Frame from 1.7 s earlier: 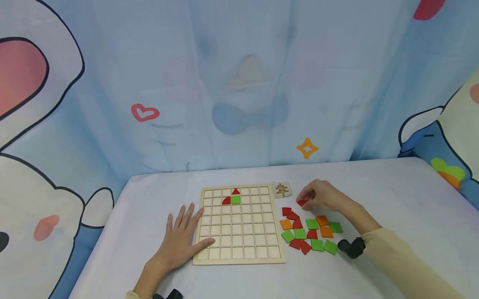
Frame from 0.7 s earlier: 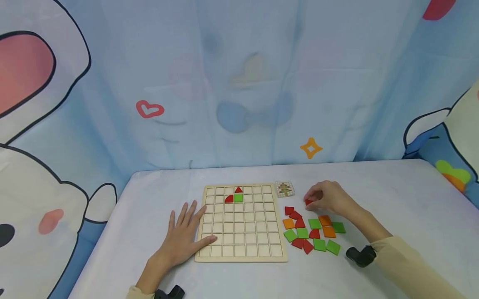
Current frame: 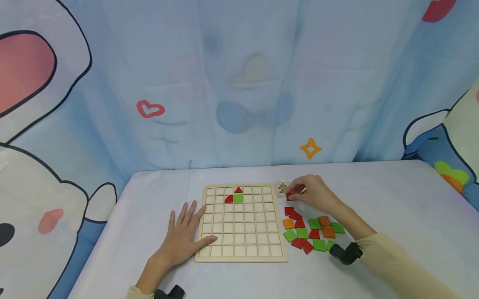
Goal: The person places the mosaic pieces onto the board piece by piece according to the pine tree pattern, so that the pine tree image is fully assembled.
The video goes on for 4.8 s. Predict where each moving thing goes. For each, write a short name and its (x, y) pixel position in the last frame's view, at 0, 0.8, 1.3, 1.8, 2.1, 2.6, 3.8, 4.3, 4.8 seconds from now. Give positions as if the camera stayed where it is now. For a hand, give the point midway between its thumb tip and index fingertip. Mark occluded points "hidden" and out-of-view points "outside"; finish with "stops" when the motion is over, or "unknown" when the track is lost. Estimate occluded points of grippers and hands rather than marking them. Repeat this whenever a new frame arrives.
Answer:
red quarter-circle tile: (290, 196) (249, 197) (247, 199) (247, 199) (247, 198) hidden (247, 198) stops
right hand: (299, 195) (259, 193) (259, 195) (259, 195) (258, 194) (250, 189) (277, 204) (314, 220) (323, 226)

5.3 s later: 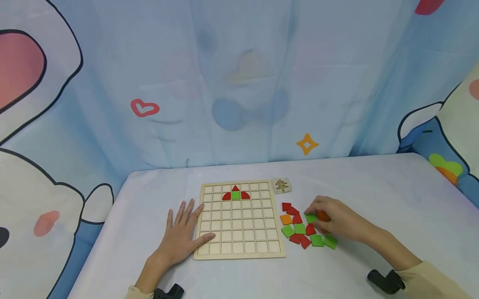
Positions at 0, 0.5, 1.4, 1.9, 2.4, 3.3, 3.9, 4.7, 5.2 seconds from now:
red quarter-circle tile: (297, 219) (297, 220) (298, 220) (298, 221) (295, 214) (236, 208) (217, 206) stops
right hand: (318, 219) (305, 221) (307, 220) (307, 221) (304, 216) (248, 207) (229, 201) (229, 203) (228, 206)

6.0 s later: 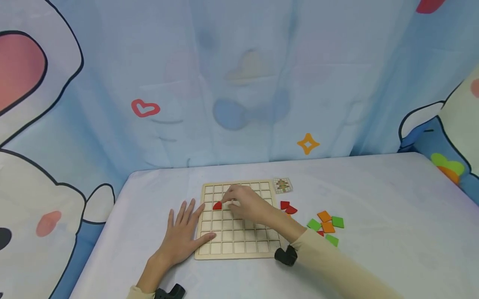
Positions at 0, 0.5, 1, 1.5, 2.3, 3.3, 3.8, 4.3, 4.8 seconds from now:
green square tile: (320, 245) (320, 245) (320, 245) (320, 247) (320, 247) (260, 224) (239, 213) (227, 203) (227, 205)
right hand: (240, 204) (300, 225) (322, 246) (327, 248) (326, 246) (271, 219) (251, 209) (239, 199) (237, 201)

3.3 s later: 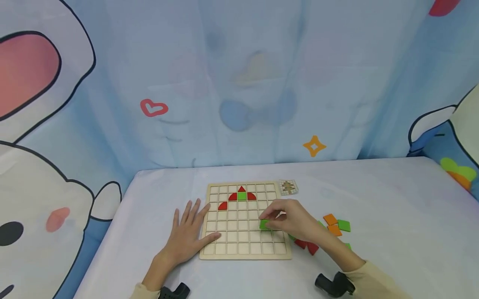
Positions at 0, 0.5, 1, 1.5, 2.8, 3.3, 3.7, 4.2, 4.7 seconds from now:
green square tile: (265, 225) (244, 214) (232, 203) stops
right hand: (276, 221) (256, 210) (244, 200) (242, 201) (244, 202) (243, 202) (245, 202) (246, 207) (287, 228)

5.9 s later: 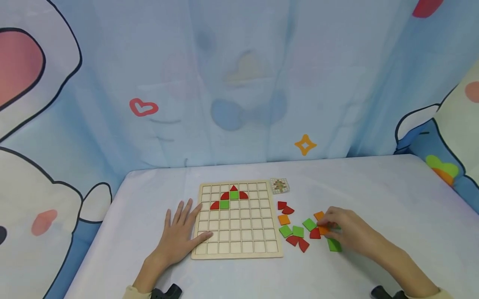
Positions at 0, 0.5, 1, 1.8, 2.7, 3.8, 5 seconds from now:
orange square tile: (324, 230) (324, 229) (324, 228) (315, 223) (240, 204) (234, 204) (235, 204)
right hand: (331, 231) (331, 228) (331, 226) (323, 219) (252, 202) (246, 200) (264, 214)

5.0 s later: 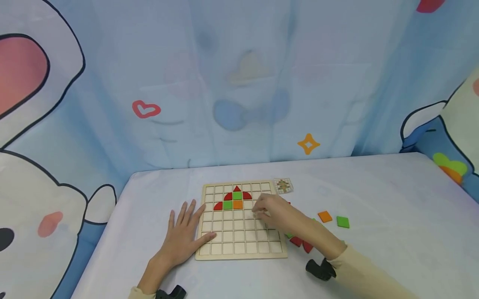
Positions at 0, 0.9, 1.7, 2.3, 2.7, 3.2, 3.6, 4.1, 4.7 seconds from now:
green square tile: hidden (294, 234) (295, 235) (295, 234) (287, 229) (256, 206) (248, 203) stops
red quarter-circle tile: (296, 241) (299, 246) (309, 267) stops
right hand: (268, 214) (300, 237) (301, 234) (302, 235) (295, 227) (267, 204) (259, 198) stops

